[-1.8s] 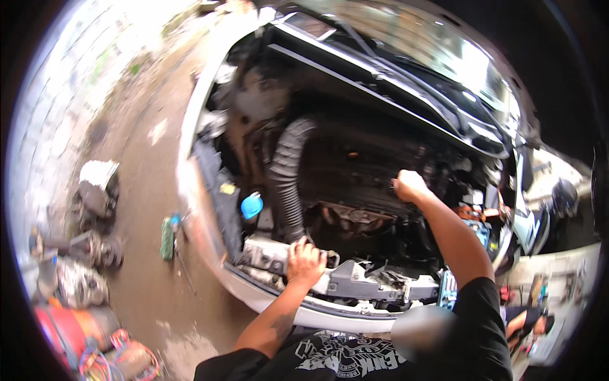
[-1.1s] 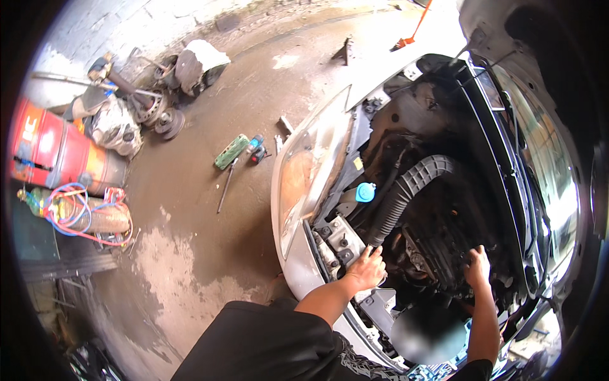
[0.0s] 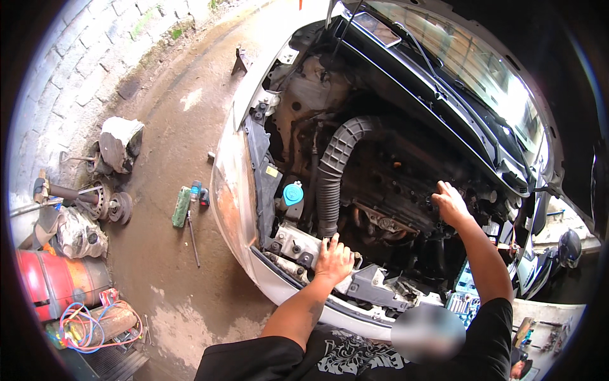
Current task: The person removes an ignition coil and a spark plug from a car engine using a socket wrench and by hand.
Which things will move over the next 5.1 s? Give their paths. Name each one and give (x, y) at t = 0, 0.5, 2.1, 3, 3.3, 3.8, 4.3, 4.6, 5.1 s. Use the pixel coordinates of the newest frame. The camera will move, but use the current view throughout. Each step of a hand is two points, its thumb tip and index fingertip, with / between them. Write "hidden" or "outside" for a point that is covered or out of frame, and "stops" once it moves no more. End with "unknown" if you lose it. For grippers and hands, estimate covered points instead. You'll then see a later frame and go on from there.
left hand: (353, 255)/(344, 253) (353, 254)/(345, 251) (348, 252)/(338, 248) (348, 251)/(338, 249) (348, 251)/(338, 248) (347, 251)/(339, 247) (428, 169)/(430, 161) (444, 172)/(451, 177) (438, 180)/(440, 170)
right hand: (433, 203)/(437, 201) (437, 193)/(442, 196) (431, 198)/(430, 192) (429, 195)/(434, 198) (429, 196)/(433, 194) (433, 199)/(435, 185) (439, 235)/(437, 222) (458, 199)/(455, 180) (461, 211)/(456, 190)

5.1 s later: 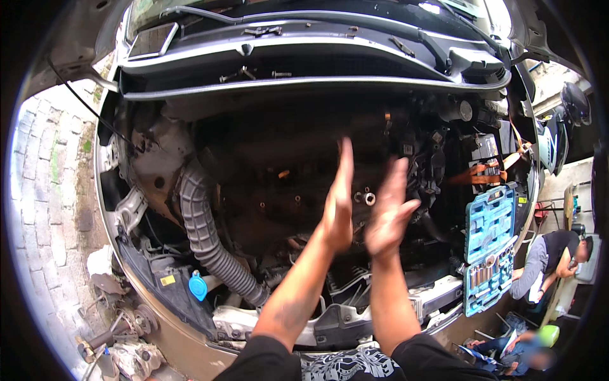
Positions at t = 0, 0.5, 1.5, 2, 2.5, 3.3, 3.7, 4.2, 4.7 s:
long metal socket extension with spark plug socket: (367, 198) (366, 194) (363, 197) (365, 190) (370, 195) (345, 195) (328, 186) (323, 176) (331, 185)
left hand: (333, 201)/(354, 149) (339, 207)/(358, 161) (345, 200)/(363, 172) (339, 244)/(358, 205) (360, 205)/(362, 181) (358, 203)/(350, 192) (348, 193)/(339, 181) (339, 183)/(330, 172) (355, 191)/(347, 179)
right hand: (417, 205)/(400, 160) (414, 181)/(390, 145) (401, 179)/(379, 149) (430, 162)/(406, 136) (410, 241)/(413, 230) (421, 269)/(423, 278) (420, 270)/(421, 278) stops

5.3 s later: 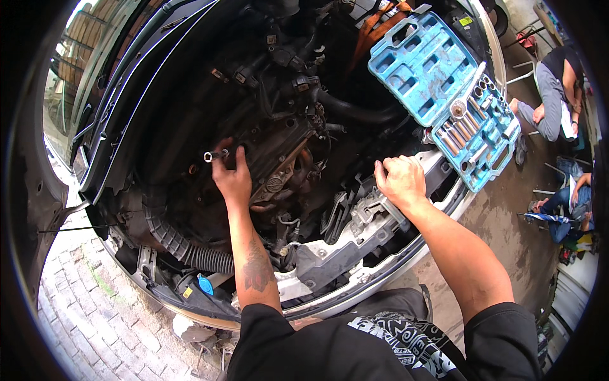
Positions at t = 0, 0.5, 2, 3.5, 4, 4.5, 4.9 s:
long metal socket extension with spark plug socket: (216, 155) (219, 150) (228, 148) (165, 193) (180, 184) (213, 183) (217, 180)
left hand: (239, 145)/(224, 140) (241, 147)/(230, 146) (240, 147)/(233, 147) (178, 183)/(175, 182) (192, 177)/(188, 175) (226, 174)/(220, 177) (230, 174)/(225, 168)

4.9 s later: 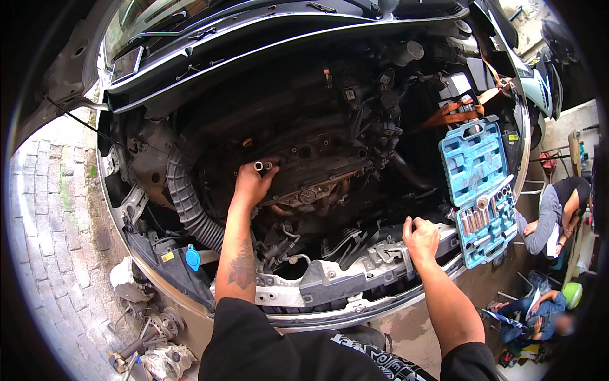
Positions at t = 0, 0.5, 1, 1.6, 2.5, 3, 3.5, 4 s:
long metal socket extension with spark plug socket: (263, 166) (274, 161) (278, 162) (276, 158) (266, 153) (267, 162) (253, 169) (255, 161)
left hand: (276, 167)/(274, 159) (277, 169)/(268, 157) (253, 182)/(263, 157) (243, 192)/(262, 151) (229, 194)/(252, 150) (234, 194)/(268, 143) (222, 184)/(249, 135) (228, 145)/(257, 113)
right hand: (410, 219)/(414, 230) (412, 216)/(415, 222) (283, 117)/(274, 102) (294, 122)/(280, 104) (299, 150)/(288, 121) (275, 130)/(267, 114) (276, 147)/(265, 120) (273, 177)/(270, 139)

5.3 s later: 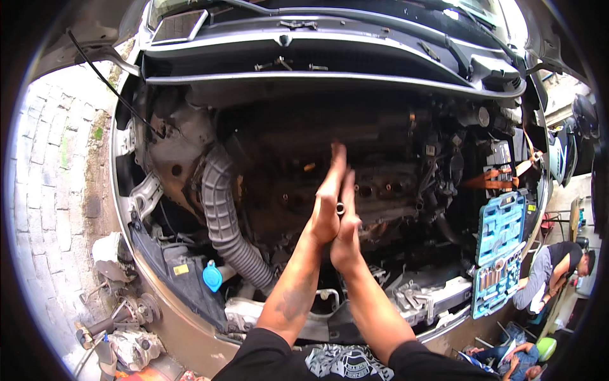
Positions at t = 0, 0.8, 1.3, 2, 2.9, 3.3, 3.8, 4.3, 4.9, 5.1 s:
long metal socket extension with spark plug socket: (340, 208) (352, 200) (343, 205) (357, 201) (343, 209) (358, 203) (347, 188) (326, 200) (306, 204) (293, 200)
left hand: (311, 215)/(333, 162) (310, 247)/(333, 184) (309, 235)/(337, 173) (310, 231)/(351, 214) (316, 224)/(337, 176) (297, 232)/(341, 195) (292, 224)/(308, 210) (250, 226)/(269, 209) (247, 224)/(266, 201) (260, 184)/(296, 146)
right hand: (383, 201)/(353, 161) (423, 180)/(375, 141) (382, 179)/(350, 151) (390, 170)/(358, 143) (366, 185)/(347, 151) (388, 186)/(364, 148) (337, 195)/(339, 184) (313, 203)/(316, 191) (303, 210)/(296, 184) (306, 210)/(304, 162)

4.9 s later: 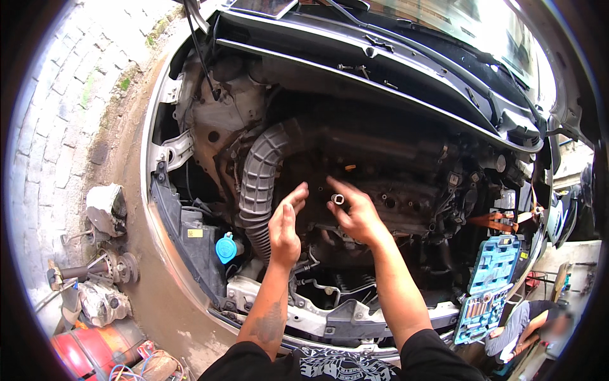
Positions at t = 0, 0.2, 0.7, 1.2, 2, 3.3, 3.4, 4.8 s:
left hand: (285, 203)/(304, 187) (318, 166)/(348, 144) (306, 178)/(329, 143) (293, 218)/(320, 166) (309, 207)/(341, 176) (304, 221)/(327, 180) (309, 233)/(333, 188) (298, 191)/(328, 162)
right hand: (333, 204)/(333, 178) (349, 200)/(350, 160) (379, 179)/(354, 146) (377, 193)/(355, 151) (355, 209)/(344, 171) (368, 197)/(339, 165) (376, 184)/(349, 154) (366, 210)/(352, 162)

